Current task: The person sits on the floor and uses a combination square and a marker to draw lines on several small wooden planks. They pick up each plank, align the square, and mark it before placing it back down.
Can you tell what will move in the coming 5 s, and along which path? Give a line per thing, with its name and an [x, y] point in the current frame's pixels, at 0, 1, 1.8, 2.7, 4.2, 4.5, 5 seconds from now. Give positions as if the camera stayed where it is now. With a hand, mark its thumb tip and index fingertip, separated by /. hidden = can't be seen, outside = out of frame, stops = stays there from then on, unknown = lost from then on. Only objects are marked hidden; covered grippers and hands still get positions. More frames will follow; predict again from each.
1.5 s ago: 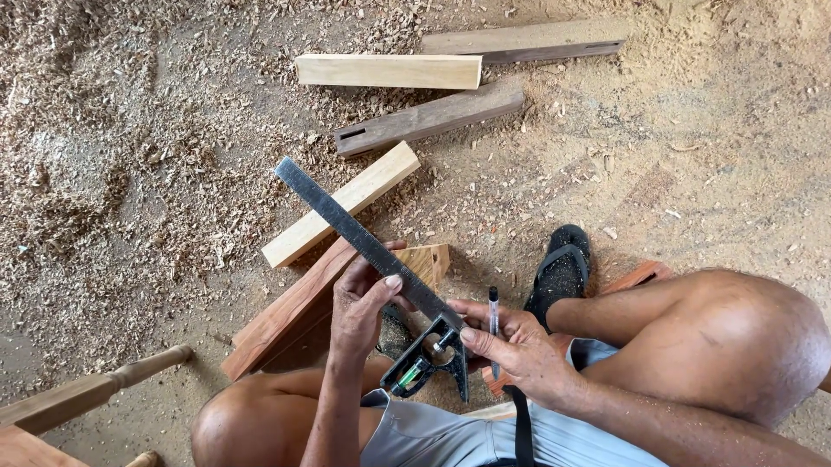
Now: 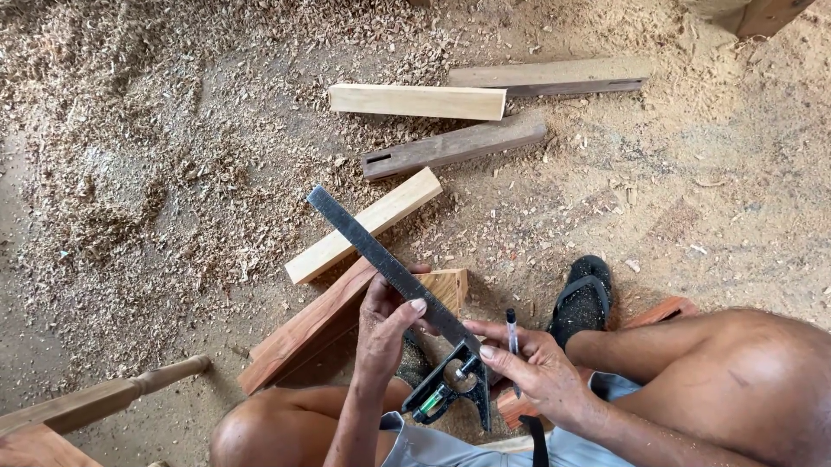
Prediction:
combination square: [415, 293] [412, 293] [416, 289] [416, 289] [489, 180] [461, 229] [407, 302]
clear pen with black cap: [514, 348] [515, 350] [493, 300] [484, 300] [595, 254] [560, 278] [494, 327]
tan wooden plank with slot: [441, 292] [440, 292] [434, 283] [434, 283] [418, 283] [422, 289] [425, 285]
left hand: [419, 304]/[418, 272] [419, 302]/[417, 275] [423, 295]/[411, 267] [424, 296]/[412, 268] [443, 301]/[394, 267] [422, 314]/[405, 260] [405, 326]/[410, 261]
right hand: [487, 352]/[468, 329] [488, 353]/[468, 331] [462, 309]/[457, 300] [458, 311]/[454, 295] [572, 266]/[556, 246] [546, 293]/[527, 274] [482, 344]/[463, 334]

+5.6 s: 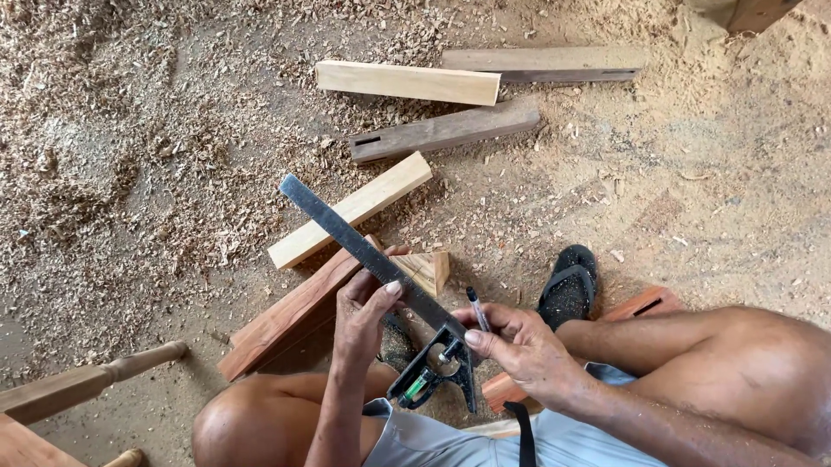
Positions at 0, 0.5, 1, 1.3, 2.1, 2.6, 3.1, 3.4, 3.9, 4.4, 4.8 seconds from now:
combination square: [395, 279] [396, 279] [396, 279] [397, 279] [395, 274] [400, 277] [401, 277] [402, 276] [404, 280] [592, 153] [630, 133]
clear pen with black cap: [482, 319] [484, 318] [482, 321] [477, 315] [477, 314] [494, 275] [456, 289] [466, 290] [495, 299] [686, 222] [731, 204]
tan wooden plank with slot: [423, 272] [427, 273] [429, 274] [427, 274] [426, 274] [424, 273] [422, 267] [423, 268] [426, 275] [417, 274] [398, 228]
left hand: [397, 287]/[399, 254] [398, 286]/[402, 254] [400, 286]/[401, 254] [400, 285]/[402, 254] [400, 284]/[403, 253] [401, 282]/[404, 253] [405, 283]/[407, 254] [406, 284]/[409, 254] [406, 285]/[409, 255] [436, 293]/[414, 249] [399, 280]/[379, 265]
right hand: [469, 335]/[452, 325] [471, 334]/[455, 323] [472, 334]/[451, 301] [473, 335]/[443, 303] [472, 335]/[444, 305] [475, 282]/[466, 274] [438, 303]/[435, 285] [443, 304]/[440, 289] [476, 307]/[469, 294] [630, 235]/[617, 208] [682, 209]/[668, 199]

